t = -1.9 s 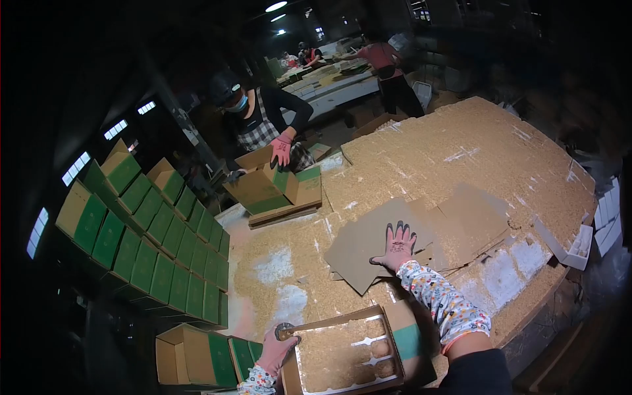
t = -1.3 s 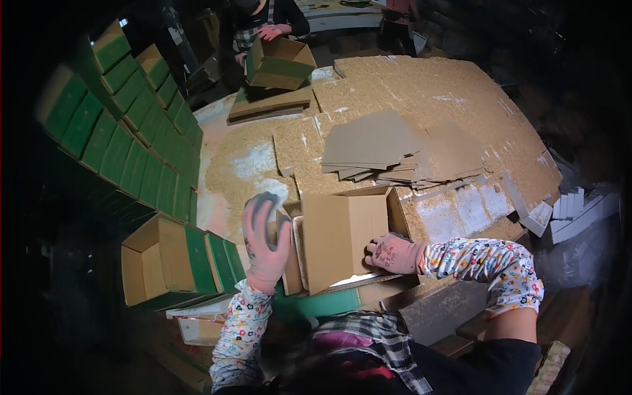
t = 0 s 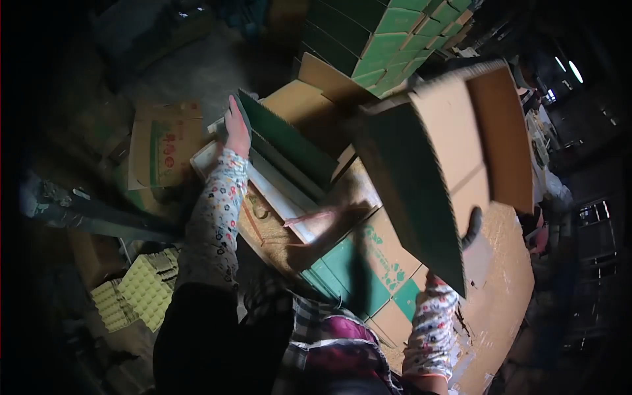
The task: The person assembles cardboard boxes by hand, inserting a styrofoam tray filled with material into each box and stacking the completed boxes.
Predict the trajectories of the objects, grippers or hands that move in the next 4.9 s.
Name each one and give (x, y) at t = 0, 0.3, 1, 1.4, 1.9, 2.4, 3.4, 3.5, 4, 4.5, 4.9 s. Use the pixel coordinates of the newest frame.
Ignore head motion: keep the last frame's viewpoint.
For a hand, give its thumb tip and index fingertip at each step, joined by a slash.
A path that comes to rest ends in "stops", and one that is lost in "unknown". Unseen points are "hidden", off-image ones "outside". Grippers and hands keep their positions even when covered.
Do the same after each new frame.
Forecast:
green and brown cardboard box: (444, 173) (314, 101) (341, 95) stops
green and brown cardboard box: (370, 276) (370, 276) (370, 276) (385, 274) (462, 279) (466, 280) (433, 284) (437, 279) (415, 263) (411, 257) (410, 255)
white foam tray with filling: hidden hidden hidden hidden hidden hidden hidden hidden hidden (453, 311) (439, 339)
left hand: (216, 97)/(226, 88) (229, 140)/(225, 131) (240, 115)/(239, 114) (360, 214)/(358, 215) (437, 196)/(444, 187) (451, 232)/(441, 219) (409, 267)/(408, 251) (381, 267)/(398, 251) (417, 220)/(425, 203) (414, 215)/(422, 199) (409, 204)/(413, 194)
right hand: (477, 217)/(458, 201) (350, 135)/(352, 122) (394, 163)/(386, 166) (438, 290)/(435, 297) (491, 309)/(491, 309) (489, 304)/(485, 300) (466, 318)/(471, 299) (476, 317)/(474, 298) (452, 310)/(449, 311) (457, 314)/(460, 316) (432, 367)/(437, 365)

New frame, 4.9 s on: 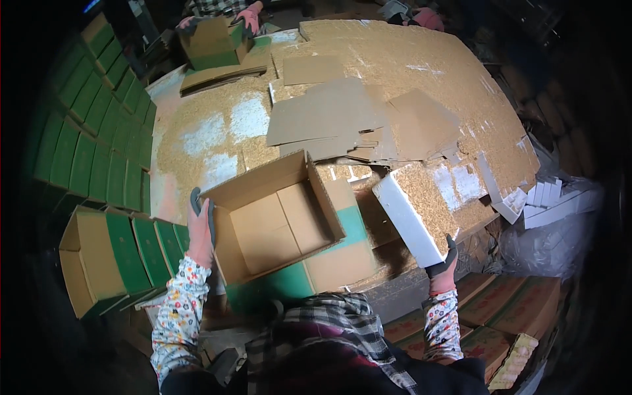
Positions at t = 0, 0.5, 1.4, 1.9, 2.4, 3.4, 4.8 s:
green and brown cardboard box: (272, 219) (293, 253) (276, 222) (282, 220) (278, 223) (76, 265) (77, 245)
green and brown cardboard box: (331, 259) (331, 259) (331, 259) (331, 259) (331, 259) (331, 259) (321, 202)
white foam tray with filling: (415, 212) (285, 191) (277, 225) hidden hidden hidden hidden
brown cardboard divider sheet: hidden hidden (450, 96) (271, 222) (275, 230) (62, 288) (58, 271)
left hand: (215, 200)/(211, 188) (225, 180)/(237, 169) (229, 208)/(216, 195) (255, 233)/(254, 214) (220, 231)/(218, 219) (101, 308)/(99, 298) (311, 279)/(299, 256)
right hand: (440, 241)/(445, 231) (338, 176)/(326, 164) (446, 113)/(454, 99) (259, 267)/(257, 241) (337, 184)/(336, 177) (81, 243)/(84, 214) (342, 194)/(374, 160)

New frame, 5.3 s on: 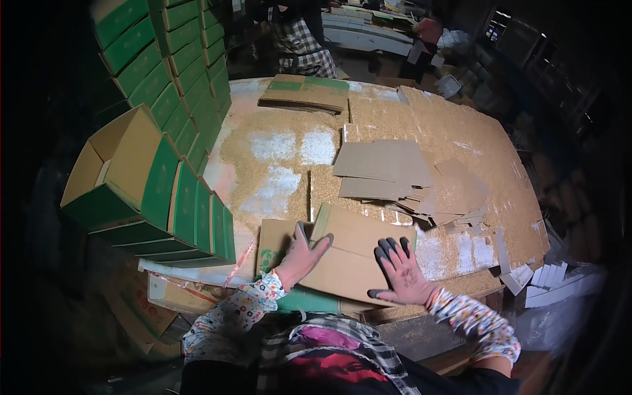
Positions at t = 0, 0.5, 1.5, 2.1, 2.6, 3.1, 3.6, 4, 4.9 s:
green and brown cardboard box: (355, 253) (368, 247) (322, 257) (340, 237) (349, 263) (343, 236) (346, 241) (345, 237) (338, 221)
white foam tray with filling: hidden hidden (452, 214) (452, 225) (353, 213) (336, 239) (342, 240) hidden hidden
brown cardboard divider sheet: hidden hidden hidden (385, 159) (385, 159) (388, 161) (394, 151) (339, 232) (335, 204)
left hand: (335, 243)/(308, 224) (300, 266)/(302, 241) (278, 231)/(272, 200) (293, 208)/(289, 192) (305, 185)/(313, 183) (298, 208)/(294, 196) (308, 205)/(297, 187) (324, 256)/(330, 234) (263, 221)/(267, 213)
right hand: (385, 275)/(393, 237) (414, 242)/(417, 226) (464, 223)/(472, 235) (470, 255)/(472, 247) (394, 217)/(388, 205) (380, 188)/(395, 157) (398, 180)/(398, 171) (357, 262)/(356, 236) (377, 232)/(374, 213)

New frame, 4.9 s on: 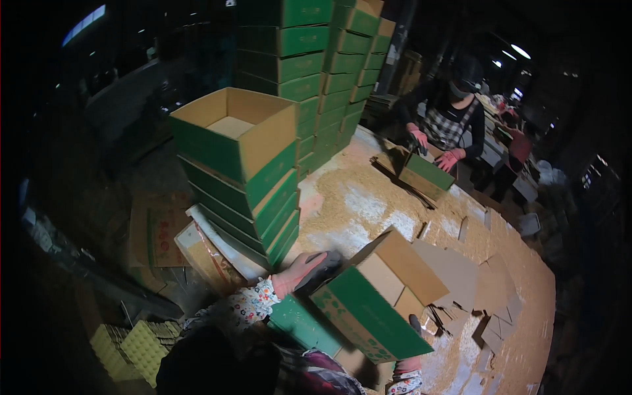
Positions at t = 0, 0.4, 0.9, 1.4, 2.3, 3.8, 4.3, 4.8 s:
green and brown cardboard box: (380, 294) (297, 107) (233, 106) stops
green and brown cardboard box: (316, 336) (316, 336) (316, 336) (389, 306) (379, 328) (334, 311) (342, 308) (375, 323)
white foam tray with filling: hidden hidden hidden hidden hidden (432, 323) (442, 322) (408, 297)
brown cardboard divider sheet: (381, 278) (337, 63) hidden hidden hidden hidden hidden hidden
left hand: (323, 259)/(328, 254) (157, 146)/(157, 138) (207, 229)/(203, 208) (333, 244)/(333, 240) (353, 316)/(345, 289) (323, 275)/(329, 247) (320, 261)/(321, 245) (367, 251)/(379, 256)
right hand: (405, 320)/(411, 304) (316, 158)/(330, 151) (363, 273)/(384, 262) (460, 331)/(456, 328) (434, 320)/(439, 306) (441, 328)/(445, 337) (443, 350)/(458, 340) (445, 321)/(445, 308)

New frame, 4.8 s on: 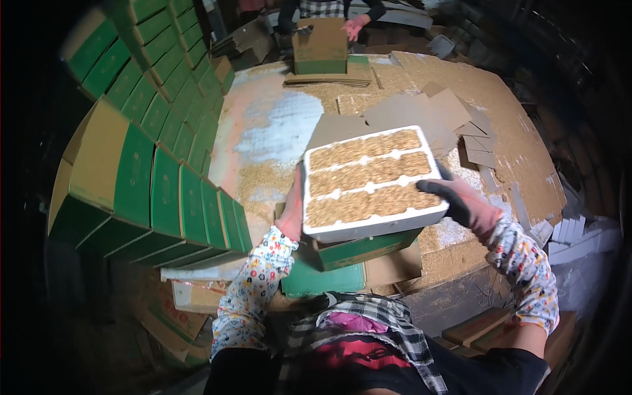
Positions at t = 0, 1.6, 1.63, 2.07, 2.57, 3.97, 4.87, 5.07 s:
green and brown cardboard box: (365, 249) (365, 249) (365, 249) (365, 249) (365, 249) (365, 249) (273, 100) (90, 87)
white foam tray with filling: (371, 183) hidden hidden (369, 231) hidden hidden hidden hidden
creased brown cardboard sheet: hidden (359, 217) (359, 217) (379, 175) (367, 231) (362, 210) (278, 51) hidden
left hand: (302, 172)/(318, 166) (355, 247)/(349, 215) (356, 254)/(351, 219) (344, 204)/(339, 192) (342, 198)/(336, 189) (369, 241)/(366, 224) (103, 241)/(79, 245) (65, 236)/(66, 231)
right hand: (424, 181)/(417, 167) (389, 248)/(385, 243) (391, 249)/(387, 243) (419, 178)/(420, 152) (401, 206)/(397, 188) (388, 233)/(382, 206) (392, 116)/(372, 110) (221, 70)/(204, 76)

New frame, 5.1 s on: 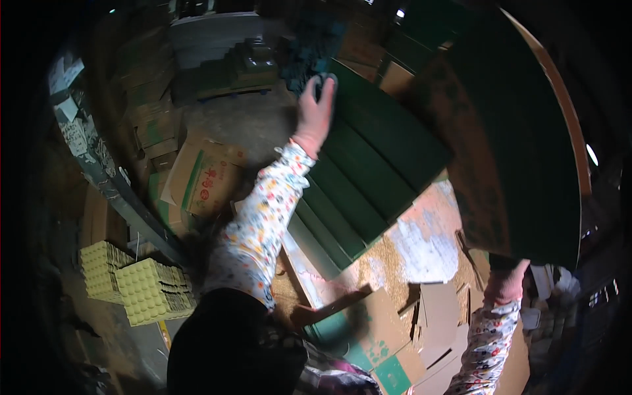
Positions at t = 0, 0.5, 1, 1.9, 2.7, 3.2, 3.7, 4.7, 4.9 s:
green and brown cardboard box: (504, 138) (411, 85) stops
green and brown cardboard box: (367, 341) (367, 341) (436, 349) (409, 367) (408, 362) (355, 341) (352, 342) (371, 340) (359, 340)
white foam tray with filling: hidden hidden hidden hidden hidden (412, 327) (408, 316) (430, 314) (429, 307)
left hand: (325, 75)/(317, 71) (368, 311)/(384, 283) (421, 288)/(419, 280) (374, 393)/(379, 376) (366, 342)/(383, 327) (370, 304)/(388, 287) (361, 305)/(378, 286) (366, 307)/(383, 291) (364, 303)/(377, 281)
right hand: (512, 247)/(499, 224) (415, 332)/(430, 327) (465, 393)/(467, 385) (427, 364)/(453, 369) (463, 387)/(445, 371) (414, 356)/(416, 356) (406, 334)/(410, 340) (436, 332)/(430, 332) (433, 329)/(431, 325)

